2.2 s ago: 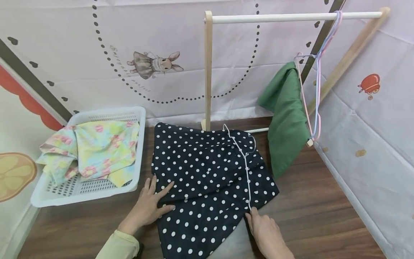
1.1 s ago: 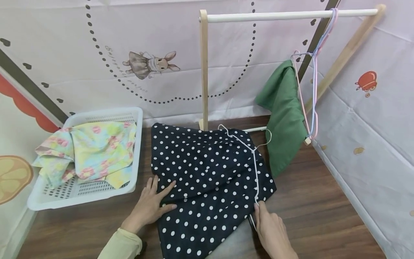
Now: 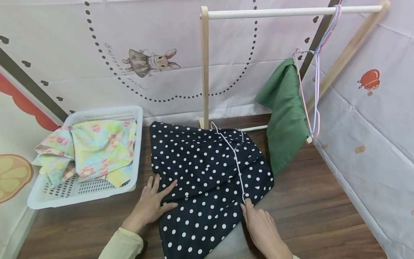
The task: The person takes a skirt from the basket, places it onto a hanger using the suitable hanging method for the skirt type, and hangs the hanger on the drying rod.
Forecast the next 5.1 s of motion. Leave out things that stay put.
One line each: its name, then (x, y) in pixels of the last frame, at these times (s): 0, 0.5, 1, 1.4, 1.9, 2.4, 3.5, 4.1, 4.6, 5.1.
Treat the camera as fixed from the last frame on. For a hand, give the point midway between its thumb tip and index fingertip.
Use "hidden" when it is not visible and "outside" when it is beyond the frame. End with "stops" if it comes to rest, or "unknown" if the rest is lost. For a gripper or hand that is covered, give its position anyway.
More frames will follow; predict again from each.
white wire hanger: (237, 163) (236, 164) (237, 168) (232, 168) (232, 168) (236, 163) (229, 173) (224, 172) (221, 168) (222, 167)
right hand: (236, 207) (234, 211) (233, 219) (231, 217) (230, 221) (232, 213) (226, 224) (224, 222) (221, 220) (219, 215)

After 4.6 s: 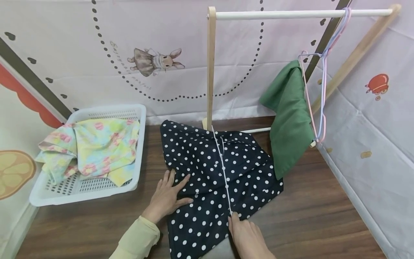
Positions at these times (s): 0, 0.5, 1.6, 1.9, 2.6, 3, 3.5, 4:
black polka-dot skirt: (213, 183) (214, 182) (237, 188) (242, 196) (223, 191) (219, 194) (220, 199) (216, 197)
white wire hanger: (224, 168) (224, 167) (260, 156) (264, 147) (236, 133) (230, 139) (230, 127) (228, 133)
left hand: (183, 186) (184, 186) (190, 175) (181, 159) (169, 140) (159, 153) (153, 164) (147, 166)
right hand: (222, 221) (221, 216) (287, 224) (306, 222) (296, 186) (288, 174) (285, 165) (268, 173)

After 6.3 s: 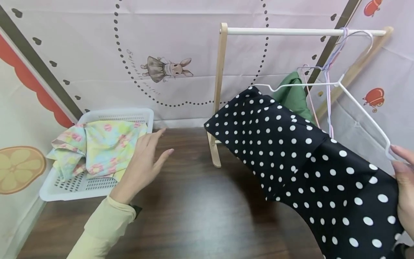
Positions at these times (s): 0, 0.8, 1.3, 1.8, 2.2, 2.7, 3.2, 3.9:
black polka-dot skirt: (304, 164) (283, 128) (274, 120) (271, 113) (271, 115) (273, 119) stops
white wire hanger: (339, 86) (318, 63) (308, 70) (305, 72) stops
left hand: (161, 140) (155, 143) (155, 147) (155, 149) (155, 150) (155, 152) (157, 157) (145, 159)
right hand: (380, 150) (326, 106) (305, 109) (296, 114) (295, 116) (302, 120) (292, 137) (214, 182)

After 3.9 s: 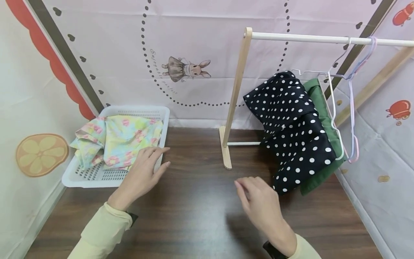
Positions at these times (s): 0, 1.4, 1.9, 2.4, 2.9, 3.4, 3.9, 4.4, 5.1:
pastel floral skirt: (118, 141) (119, 142) (121, 143) (124, 141) (126, 135) (130, 131) (142, 129) (173, 145) (203, 179)
left hand: (161, 155) (145, 144) (139, 142) (127, 127) (123, 114) (121, 103) (124, 91) (149, 104) (181, 134)
right hand: (228, 182) (219, 206) (219, 206) (219, 206) (221, 205) (221, 204) (222, 204) (222, 203) (229, 199)

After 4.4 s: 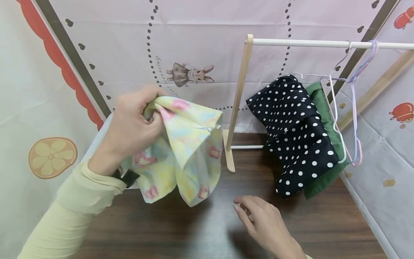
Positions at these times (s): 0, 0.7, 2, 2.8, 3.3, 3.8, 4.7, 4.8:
pastel floral skirt: (178, 147) (206, 179) (222, 205) (219, 202) (222, 202) (225, 193) (220, 182) (221, 185)
left hand: (155, 108) (186, 137) (204, 160) (197, 230) (178, 209) (162, 177) (145, 139) (145, 140)
right hand: (226, 205) (232, 200) (241, 197) (242, 196) (248, 194) (274, 188) (310, 180) (310, 180)

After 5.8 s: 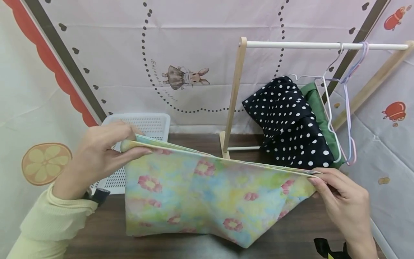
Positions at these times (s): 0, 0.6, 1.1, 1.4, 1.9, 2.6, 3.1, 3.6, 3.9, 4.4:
pastel floral skirt: (210, 194) (202, 215) (206, 223) (205, 226) (215, 213) (224, 203) (212, 204) (213, 203) (213, 200) (217, 200)
left hand: (132, 153) (183, 176) (211, 184) (218, 185) (192, 188) (130, 169) (90, 161) (108, 149) (155, 142) (170, 145)
right hand: (299, 178) (252, 197) (220, 191) (213, 190) (241, 174) (293, 169) (338, 186) (310, 179) (256, 158) (249, 155)

